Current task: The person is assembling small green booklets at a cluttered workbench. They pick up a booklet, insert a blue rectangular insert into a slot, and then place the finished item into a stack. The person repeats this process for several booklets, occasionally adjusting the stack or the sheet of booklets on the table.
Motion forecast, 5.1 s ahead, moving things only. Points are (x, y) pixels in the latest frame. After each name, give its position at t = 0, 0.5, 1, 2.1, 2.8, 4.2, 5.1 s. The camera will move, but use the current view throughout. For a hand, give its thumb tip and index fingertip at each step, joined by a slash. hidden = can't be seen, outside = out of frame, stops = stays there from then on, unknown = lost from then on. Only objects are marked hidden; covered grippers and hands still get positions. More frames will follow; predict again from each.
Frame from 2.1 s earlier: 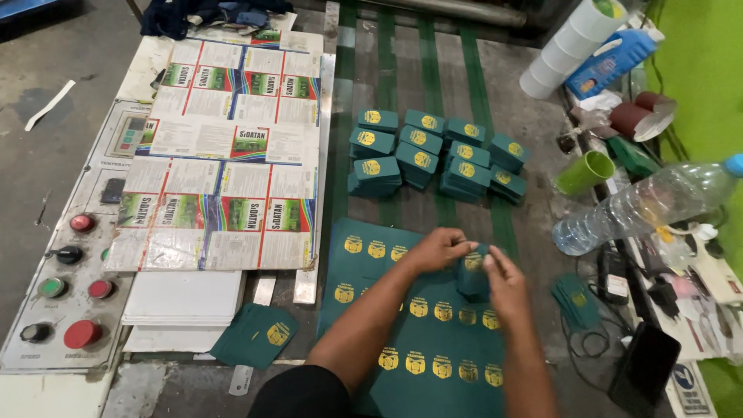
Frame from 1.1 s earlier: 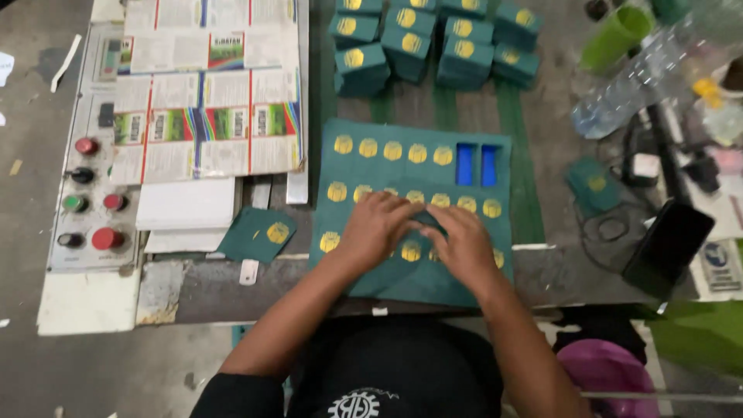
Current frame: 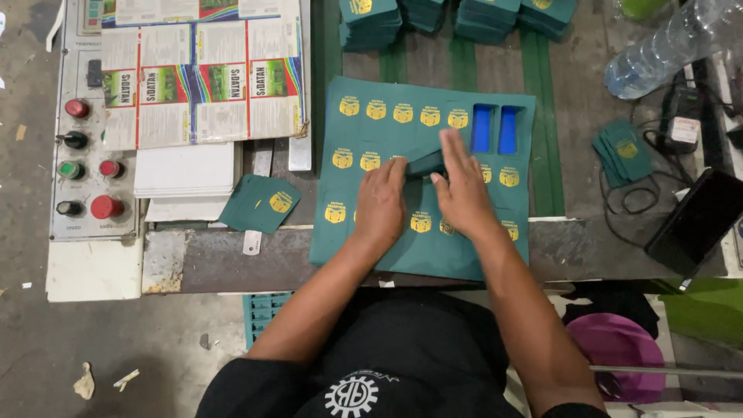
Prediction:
bundle of green cards with gold logo: (424, 166) (426, 188) (430, 222) (406, 240) (404, 243) (428, 179) (434, 185)
left hand: (393, 187)/(398, 155) (400, 173)/(390, 153) (398, 175)/(422, 198) (404, 186)/(418, 226) (404, 187)/(416, 229) (415, 185)/(415, 159) (407, 199)/(407, 166)
right hand: (436, 176)/(448, 131) (445, 188)/(449, 162) (453, 228)/(444, 208) (442, 254)/(438, 239) (442, 255)/(438, 246) (440, 192)/(440, 160) (456, 195)/(456, 159)

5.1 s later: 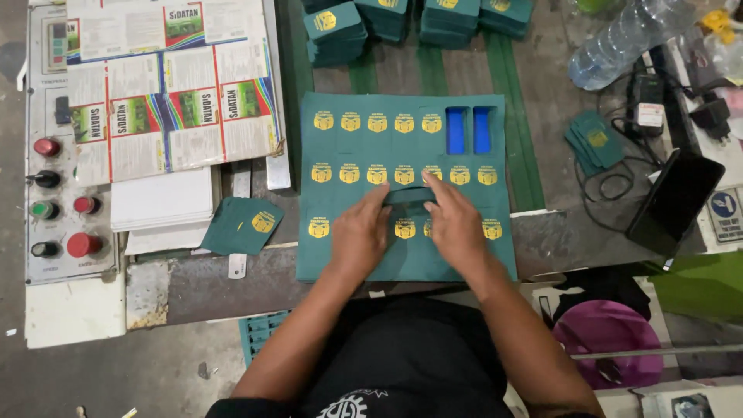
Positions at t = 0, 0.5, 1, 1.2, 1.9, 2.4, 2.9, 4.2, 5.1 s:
bundle of green cards with gold logo: (409, 197) (439, 211) (452, 190) (451, 191) (514, 172) (527, 32) (508, 18) (497, 12) (497, 12)
left hand: (384, 214)/(380, 181) (420, 211)/(416, 196) (440, 201)/(432, 195) (446, 202)/(436, 195) (413, 95)/(406, 90) (412, 108)/(404, 108) (412, 109)/(404, 111) (415, 108)/(408, 112) (414, 97)/(408, 101)
right hand: (431, 205)/(427, 171) (462, 217)/(465, 184) (472, 208)/(473, 189) (467, 214)/(472, 192) (538, 181)/(542, 164) (560, 45)/(559, 47) (533, 21)/(534, 27) (450, 144)/(460, 135) (472, 106)/(448, 128)

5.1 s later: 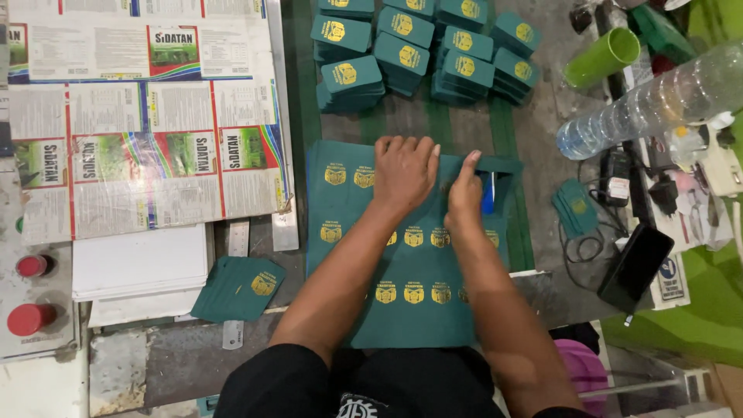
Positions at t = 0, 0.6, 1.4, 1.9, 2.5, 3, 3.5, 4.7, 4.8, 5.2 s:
bundle of green cards with gold logo: (449, 186) (452, 186) (450, 196) (467, 207) (463, 192) (472, 207) (483, 207) (451, 287) stops
left hand: (437, 148)/(427, 150) (447, 148)/(430, 156) (444, 146)/(431, 156) (437, 148)/(423, 162) (459, 183)/(439, 177) (468, 190)/(449, 183) (477, 204)/(464, 189) (424, 263)/(420, 247) (429, 280)/(421, 253) (421, 288)/(419, 253)
right hand: (479, 154)/(447, 167) (483, 159)/(451, 174) (482, 171)/(456, 180) (495, 171)/(459, 203) (489, 157)/(461, 169) (481, 196)/(476, 164) (464, 190)/(464, 165) (438, 281)/(437, 243) (442, 287)/(442, 254) (437, 287)/(457, 249)

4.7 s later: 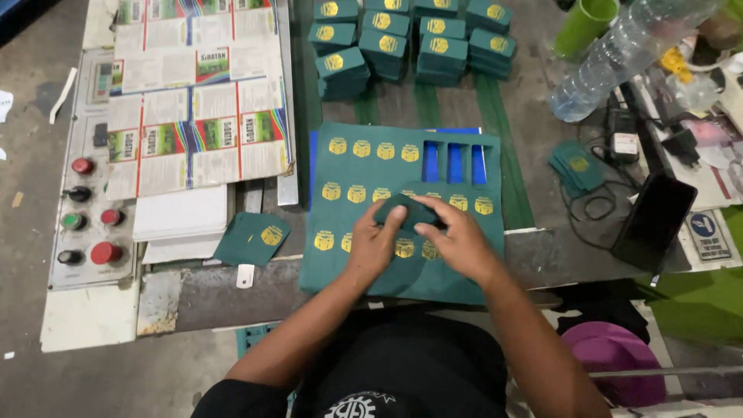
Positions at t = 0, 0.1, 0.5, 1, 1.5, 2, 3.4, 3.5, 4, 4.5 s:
bundle of green cards with gold logo: (409, 212) (413, 222) (423, 228) (418, 231) (414, 251) (415, 263) (393, 270) (394, 270) (391, 271) (411, 260)
left hand: (400, 210)/(401, 201) (406, 225)/(399, 203) (410, 244)/(401, 208) (400, 248)/(390, 213) (378, 210)/(389, 230) (384, 217)/(406, 241) (392, 218)/(404, 258) (392, 218)/(404, 258) (391, 218)/(403, 258) (381, 223)/(391, 244)
right hand: (417, 229)/(416, 197) (424, 236)/(422, 207) (426, 244)/(437, 204) (431, 244)/(442, 207) (427, 265)/(429, 239) (432, 268)/(424, 248) (435, 277)/(428, 266) (436, 277)/(429, 264) (436, 278)/(429, 268) (430, 269)/(427, 241)

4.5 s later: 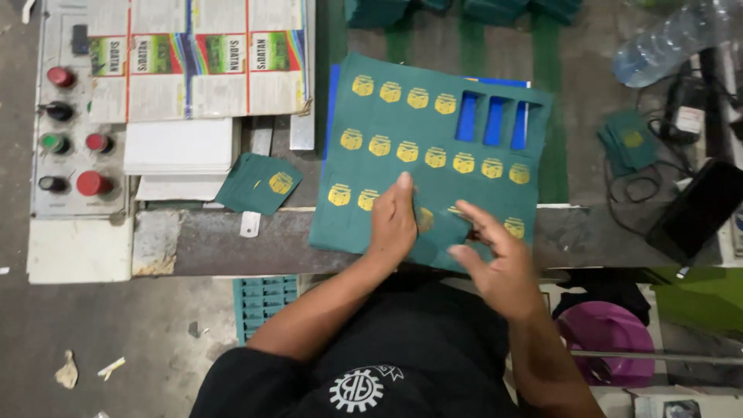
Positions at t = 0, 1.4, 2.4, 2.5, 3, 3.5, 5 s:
bundle of green cards with gold logo: (439, 224) (480, 186) (601, 19) outside outside outside outside
left hand: (409, 180)/(415, 203) (459, 207)/(459, 187) (430, 67)/(421, 63) (434, 72)/(423, 65) (432, 77)/(421, 76) (432, 73)/(422, 77) (437, 68)/(430, 71)
right hand: (460, 237)/(460, 206) (490, 207)/(493, 183) (617, 51)/(622, 40) (622, 15)/(629, 8) outside outside (451, 104)/(457, 102)

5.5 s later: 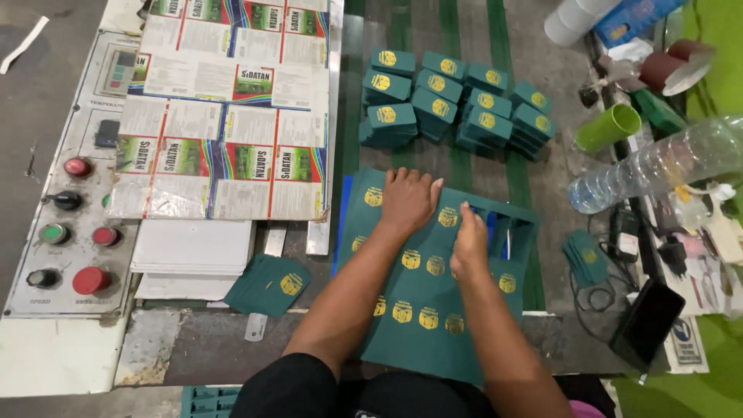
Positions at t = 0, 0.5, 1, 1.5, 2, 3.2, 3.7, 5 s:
bundle of green cards with gold logo: (446, 225) (446, 220) (452, 233) (457, 218) (451, 232) (464, 237) (457, 311) (445, 356)
left hand: (439, 181)/(426, 185) (443, 180)/(430, 186) (438, 178)/(426, 188) (472, 219)/(443, 214) (456, 206)/(434, 205) (444, 214)/(442, 208) (432, 321)/(438, 286) (416, 301)/(429, 324)
right hand: (466, 202)/(454, 203) (471, 189)/(444, 190) (469, 196)/(443, 213) (473, 191)/(444, 208) (462, 202)/(439, 203) (464, 242)/(465, 213) (446, 326)/(465, 286) (465, 369)/(457, 336)

